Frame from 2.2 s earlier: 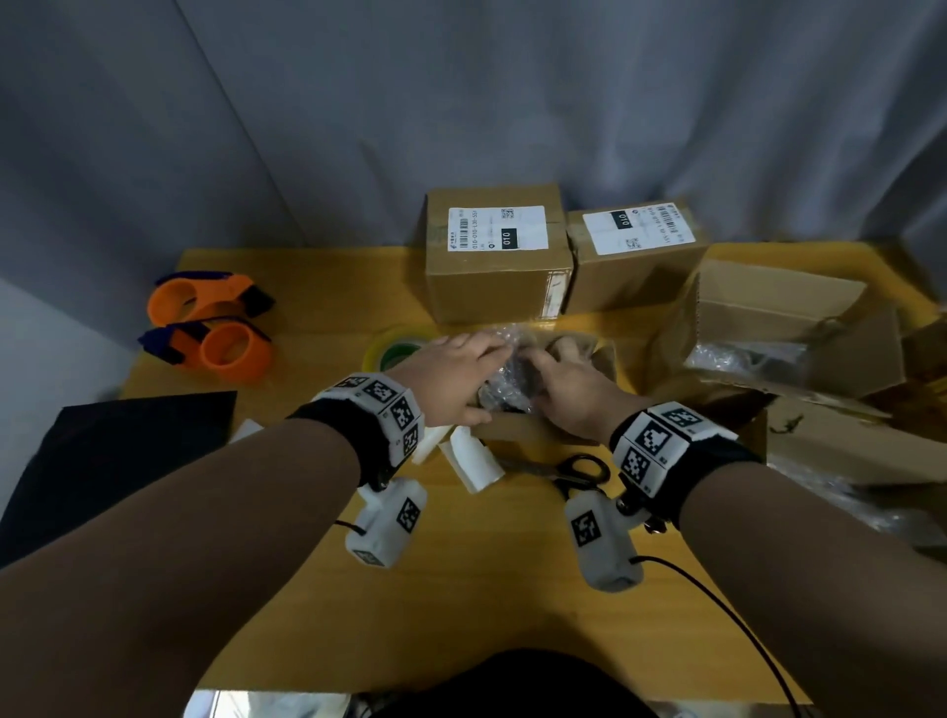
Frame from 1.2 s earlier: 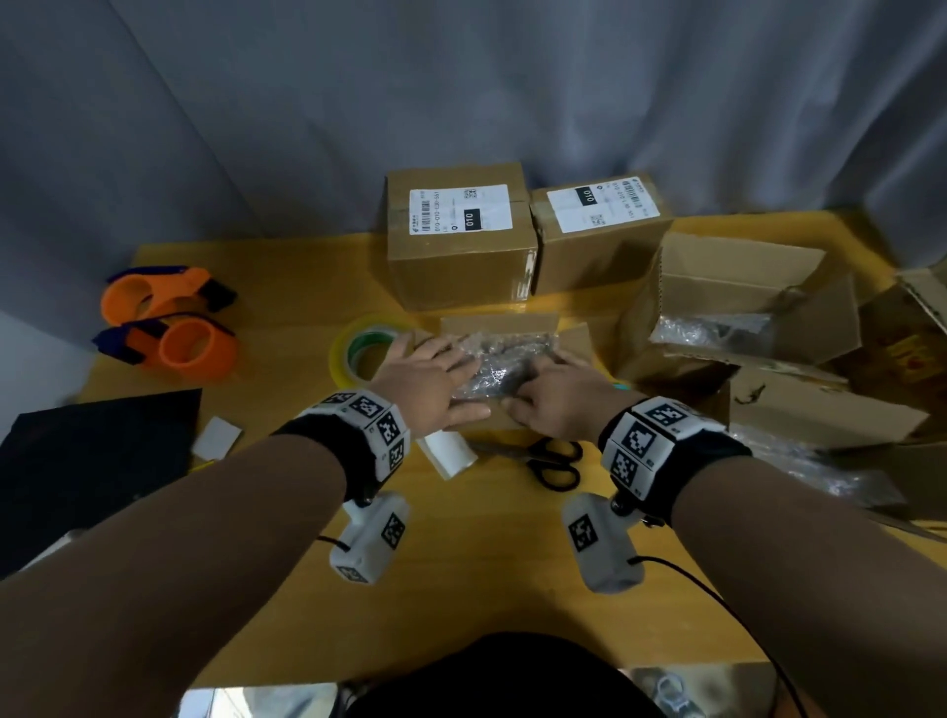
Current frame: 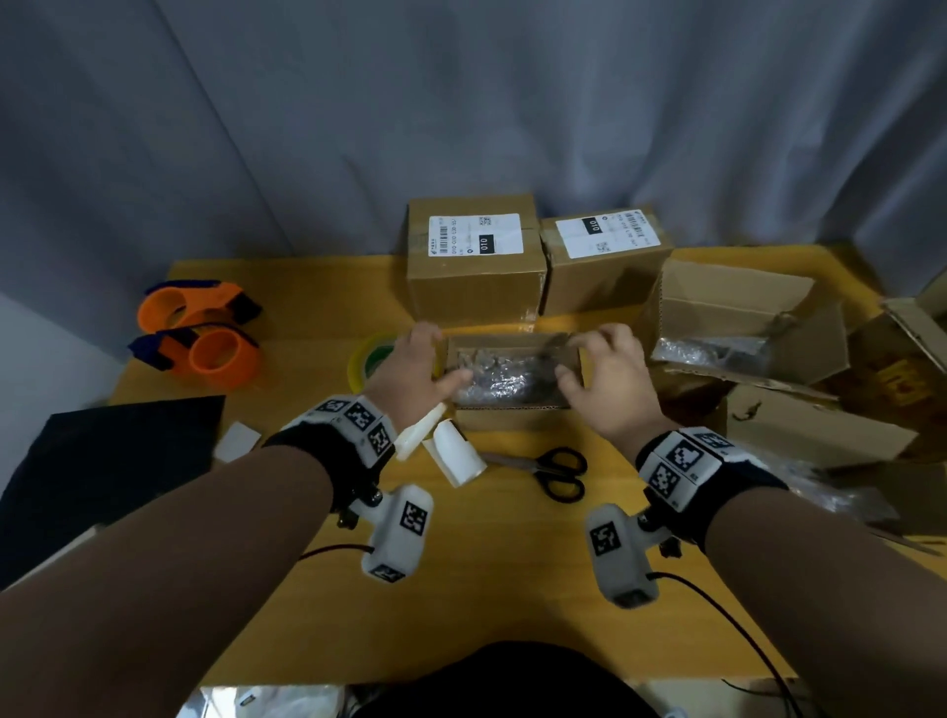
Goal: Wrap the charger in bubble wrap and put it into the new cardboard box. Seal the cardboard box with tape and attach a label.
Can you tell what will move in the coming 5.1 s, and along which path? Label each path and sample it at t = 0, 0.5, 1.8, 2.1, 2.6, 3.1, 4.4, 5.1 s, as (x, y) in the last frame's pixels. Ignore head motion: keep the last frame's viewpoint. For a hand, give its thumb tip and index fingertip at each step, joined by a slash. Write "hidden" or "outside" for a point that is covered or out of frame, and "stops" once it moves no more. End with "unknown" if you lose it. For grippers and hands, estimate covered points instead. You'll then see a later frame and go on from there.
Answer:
small plain cardboard box: (511, 383) (503, 384) (502, 391) (500, 388) (494, 374) (483, 374) stops
yellowish packing tape roll: (380, 364) (380, 364) (380, 364) (380, 364) (380, 364) (385, 361) (512, 282) (528, 321)
left hand: (473, 368)/(446, 333) (491, 404)/(461, 338) (474, 383)/(498, 332) (483, 403)/(496, 352) (461, 351)/(465, 337) (398, 391)/(389, 373) (475, 243)/(469, 277) (448, 268)/(446, 283)
right hand: (559, 363)/(570, 341) (537, 372)/(550, 352) (546, 379)/(516, 347) (508, 405)/(507, 351) (494, 414)/(495, 347) (470, 420)/(467, 353) (497, 258)/(519, 269) (467, 269)/(517, 267)

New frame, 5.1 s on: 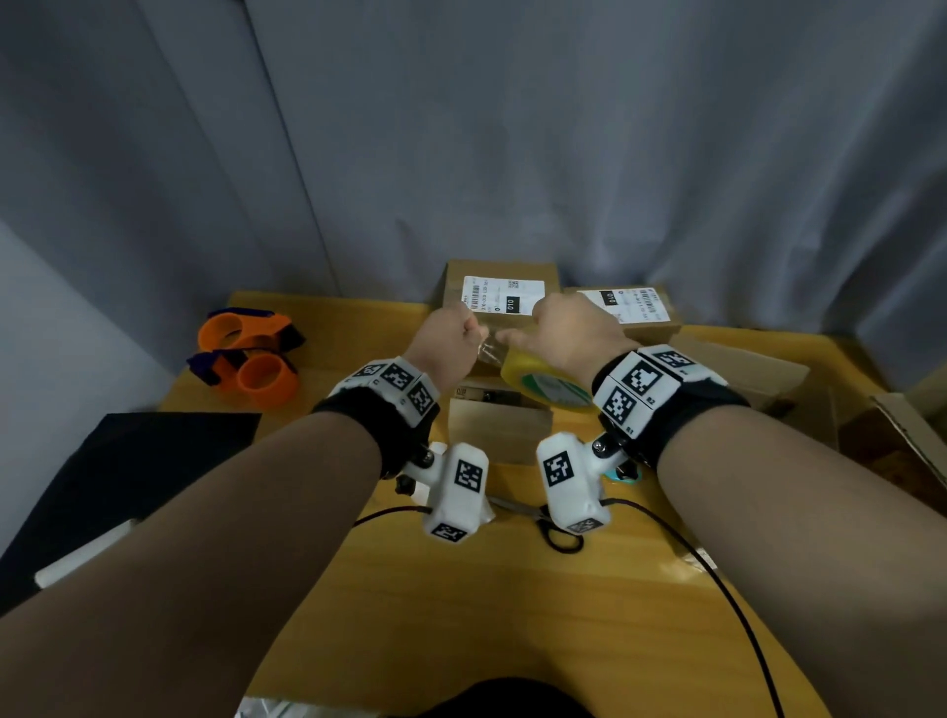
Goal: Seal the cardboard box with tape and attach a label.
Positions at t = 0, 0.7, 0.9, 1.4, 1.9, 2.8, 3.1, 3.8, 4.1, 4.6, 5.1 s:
small plain cardboard box: (500, 423) (500, 423) (500, 423) (500, 423) (500, 423) (500, 423) (500, 423) (500, 423) (500, 423) (486, 424) (481, 419)
yellowish packing tape roll: (545, 376) (523, 385) (546, 376) (562, 380) (544, 399) (519, 396) (517, 395) (512, 393) (505, 384) (494, 379) (542, 393)
left hand: (479, 323)/(476, 335) (452, 355)/(459, 361) (432, 324)/(438, 341) (450, 326)/(445, 349) (446, 351)/(438, 356) (446, 387)/(426, 401) (451, 396)/(429, 410) (458, 368)/(462, 396) (460, 409)/(452, 367) (470, 448)/(467, 380) (454, 443)/(451, 372)
right hand: (496, 326)/(539, 328) (505, 333)/(527, 370) (504, 328)/(544, 359) (515, 326)/(556, 333) (502, 358)/(543, 373) (472, 354)/(484, 359) (468, 356)/(481, 359) (476, 322)/(491, 339) (492, 329)/(495, 337) (473, 339)/(501, 357) (502, 358)/(541, 357)

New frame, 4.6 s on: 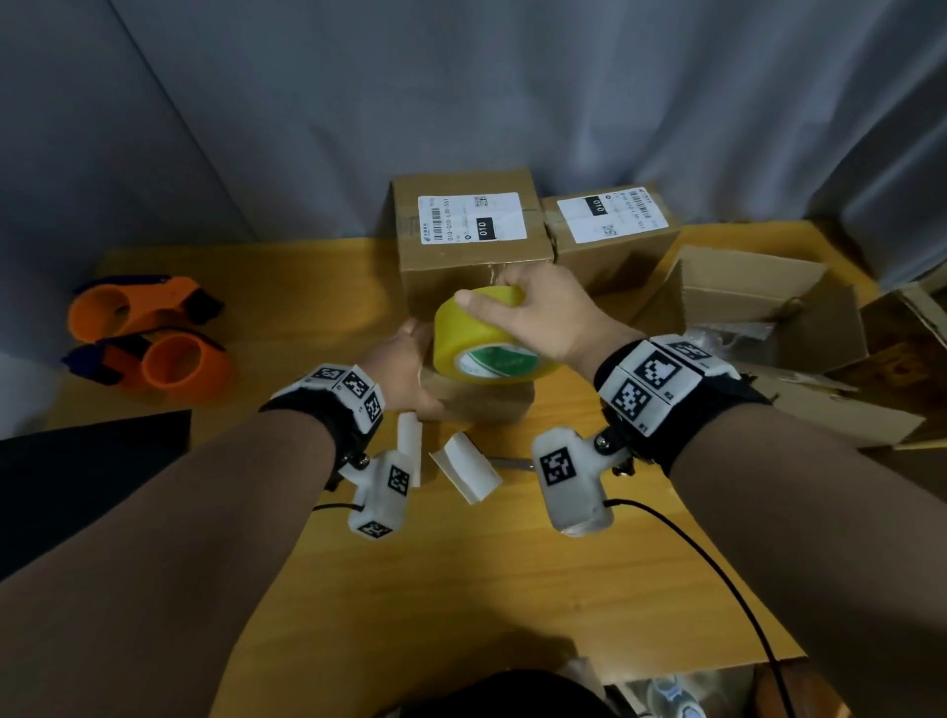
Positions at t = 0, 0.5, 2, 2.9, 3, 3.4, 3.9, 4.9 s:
small plain cardboard box: (476, 382) (469, 375) (475, 373) (485, 372) (492, 355) (527, 342) (565, 355) (555, 341)
yellowish packing tape roll: (491, 338) (549, 344) (585, 389) (573, 408) (577, 420) (546, 445) (480, 424) (439, 423)
left hand: (466, 417)/(445, 332) (443, 411)/(423, 325) (471, 417)/(451, 310) (480, 398)/(490, 317) (473, 365)/(499, 322) (540, 370)/(508, 398) (510, 364)/(477, 386) (475, 377)/(432, 396)
right hand: (459, 290)/(492, 305) (495, 307)/(537, 296) (519, 354)/(586, 357) (535, 350)/(588, 380) (553, 350)/(601, 384) (549, 384)/(554, 410) (526, 372)/(529, 335) (500, 361)/(523, 312)

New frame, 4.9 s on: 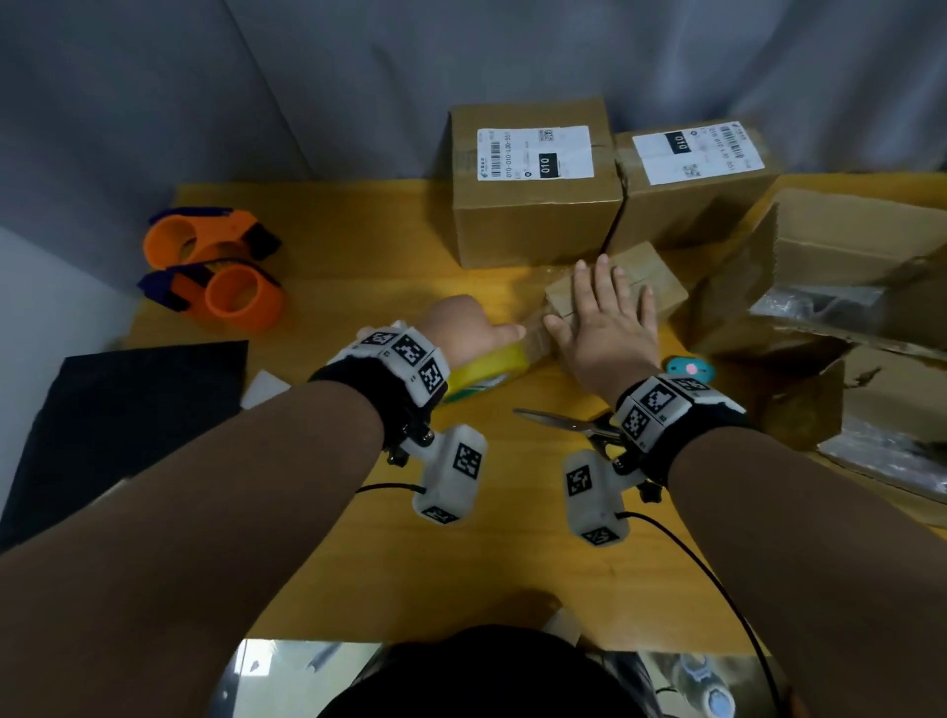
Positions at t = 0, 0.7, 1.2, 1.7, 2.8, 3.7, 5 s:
yellowish packing tape roll: (482, 369) (489, 366) (487, 363) (483, 369) (499, 350) (474, 368) (466, 396)
black-handled scissors: (583, 428) (583, 428) (583, 428) (585, 424) (583, 387) (574, 376) (576, 398)
left hand: (523, 325)/(476, 340) (524, 313)/(488, 307) (543, 322)/(534, 305) (538, 358)/(542, 335) (538, 326)/(512, 337) (513, 329)/(510, 331) (486, 319)/(477, 348)
right hand: (552, 310)/(582, 260) (551, 314)/(582, 261) (606, 339)/(605, 315) (617, 448)/(611, 413) (569, 381)/(565, 405) (588, 402)/(608, 364) (506, 330)/(513, 313)

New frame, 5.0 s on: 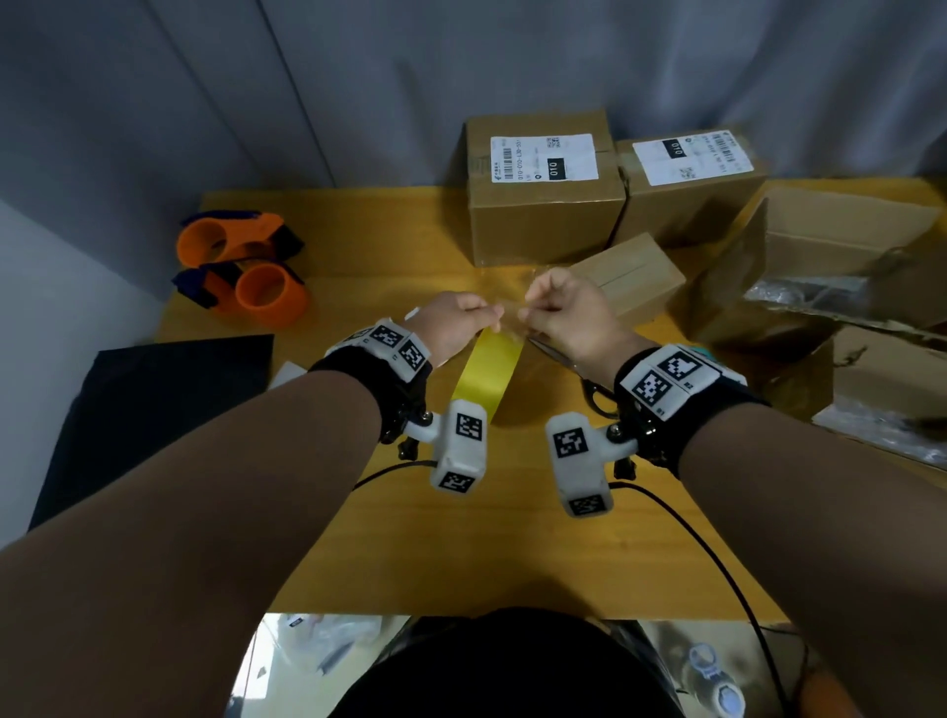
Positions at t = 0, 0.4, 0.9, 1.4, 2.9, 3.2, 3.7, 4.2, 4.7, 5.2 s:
small plain cardboard box: (621, 286) (621, 286) (621, 286) (621, 286) (542, 298) stops
yellowish packing tape roll: (487, 373) (476, 377) (508, 390) (521, 447) (510, 435) stops
white barcode shipping label: (429, 330) (429, 330) (429, 330) (429, 330) (429, 330) (429, 330) (429, 330) (438, 317) (446, 345) (477, 290)
curled white paper strip: (381, 362) (381, 362) (381, 362) (381, 362) hidden (388, 347) (405, 384) stops
left hand: (503, 305)/(495, 331) (505, 306)/(497, 336) (523, 330)/(519, 331) (574, 426)/(547, 400) (441, 285)/(430, 304) (412, 373)/(368, 306) (399, 358)/(393, 360) (448, 324)/(410, 272) (441, 353)/(427, 319) (470, 249)/(473, 262)
right hand: (522, 314)/(529, 297) (506, 322)/(506, 323) (530, 316)/(533, 321) (623, 366)/(617, 374) (575, 273)/(598, 227) (505, 293)/(488, 266) (482, 339)/(465, 328) (475, 344)/(466, 341) (509, 316)/(492, 322) (508, 243)/(520, 218)

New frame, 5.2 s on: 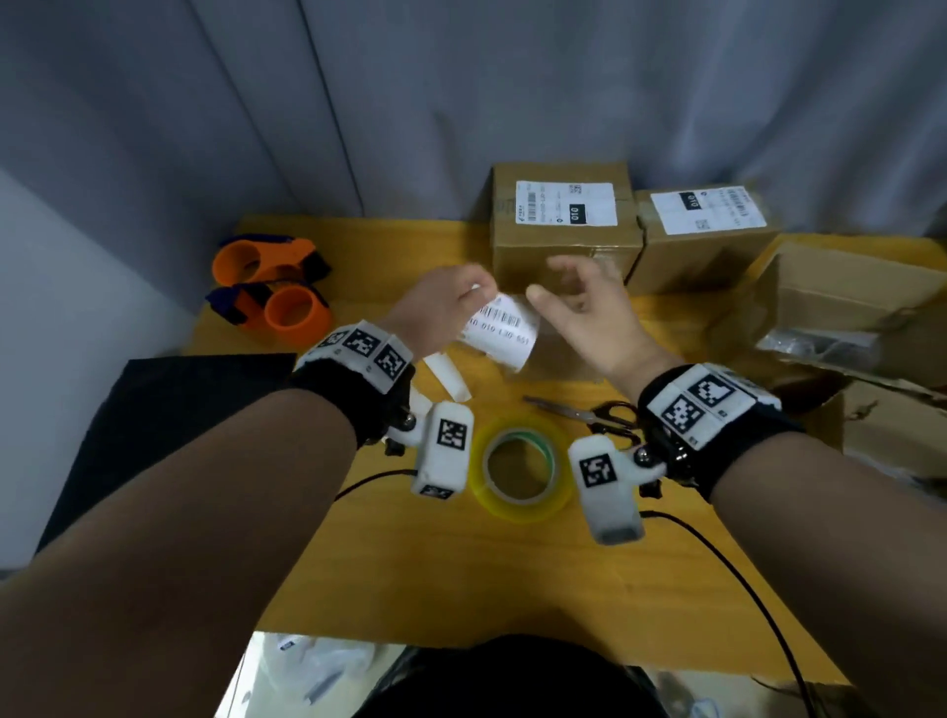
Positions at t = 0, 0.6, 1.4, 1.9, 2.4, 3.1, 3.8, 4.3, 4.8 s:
white barcode shipping label: (500, 329) (595, 243) (551, 227) (549, 226) (545, 236) (544, 232) (545, 201) (588, 246) (602, 287)
white label backing sheet: hidden hidden hidden hidden hidden hidden hidden (477, 258) (463, 383)
left hand: (494, 289)/(496, 300) (553, 227)/(560, 234) (550, 200)/(563, 205) (553, 197)/(569, 203) (553, 201)/(564, 212) (556, 202)/(555, 218) (549, 209)/(548, 223) (421, 257)/(428, 267) (453, 363)/(427, 355)
right hand: (531, 286)/(543, 263) (605, 203)/(608, 213) (563, 213)/(559, 188) (563, 214)/(554, 187) (563, 211)/(554, 193) (567, 199)/(556, 208) (567, 200)/(550, 212) (656, 238)/(647, 246) (652, 264)/(640, 275)

